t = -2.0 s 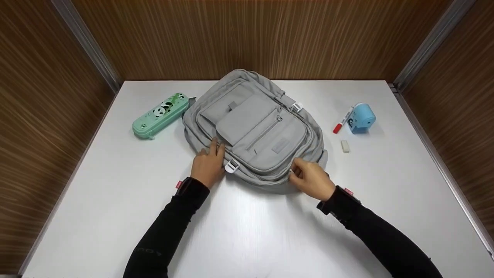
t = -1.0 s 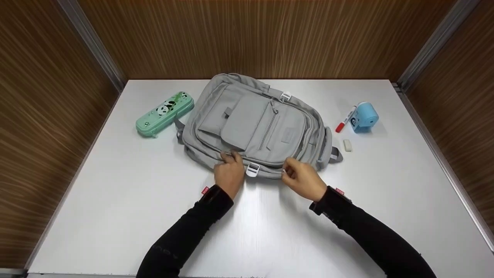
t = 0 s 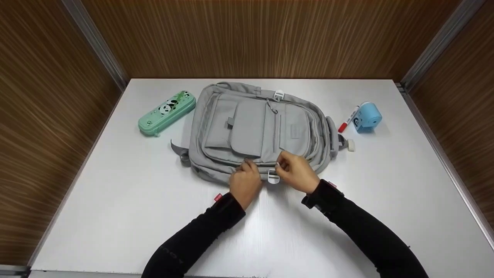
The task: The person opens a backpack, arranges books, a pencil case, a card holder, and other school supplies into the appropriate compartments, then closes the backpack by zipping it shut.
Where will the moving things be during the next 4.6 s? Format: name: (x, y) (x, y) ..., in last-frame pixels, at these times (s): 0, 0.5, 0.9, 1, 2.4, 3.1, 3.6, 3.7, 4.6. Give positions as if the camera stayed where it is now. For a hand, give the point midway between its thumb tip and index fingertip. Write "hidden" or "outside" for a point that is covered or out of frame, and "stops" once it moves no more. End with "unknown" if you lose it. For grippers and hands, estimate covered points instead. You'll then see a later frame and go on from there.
left hand: (255, 163) (250, 174) (240, 171) (242, 172) (269, 179) (255, 170) (238, 160) (238, 160) (271, 171)
right hand: (282, 165) (281, 163) (276, 163) (274, 163) (302, 141) (301, 151) (293, 161) (293, 161) (314, 127)

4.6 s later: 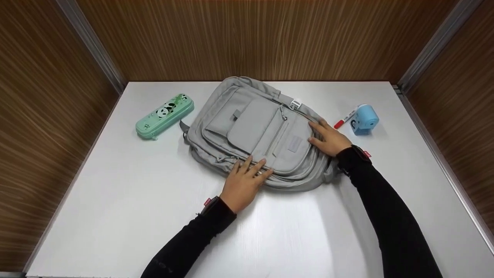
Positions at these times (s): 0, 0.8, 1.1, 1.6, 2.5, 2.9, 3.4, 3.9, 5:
left hand: (271, 174) (250, 165) (246, 160) (231, 149) (259, 174) (262, 175) (261, 166) (259, 158) (253, 137)
right hand: (314, 129) (311, 142) (309, 146) (301, 153) (294, 161) (295, 161) (328, 132) (365, 107) (366, 111)

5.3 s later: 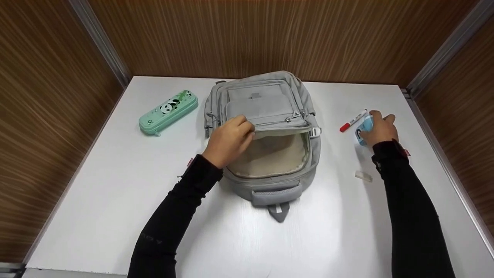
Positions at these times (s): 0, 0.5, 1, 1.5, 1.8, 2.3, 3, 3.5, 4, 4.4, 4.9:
blue pencil sharpener: (367, 130) (337, 129) (313, 131) (312, 141) (318, 142) (281, 138) (275, 120) (274, 122) (273, 125) (273, 125) hidden
left hand: (256, 130) (257, 119) (252, 111) (247, 107) (246, 105) (247, 106) (246, 106) (246, 107) (247, 112) (249, 115) (250, 126)
right hand: (371, 121) (339, 125) (314, 136) (313, 146) (318, 145) (282, 141) (268, 119) (274, 111) (276, 136) (284, 116) (290, 121)

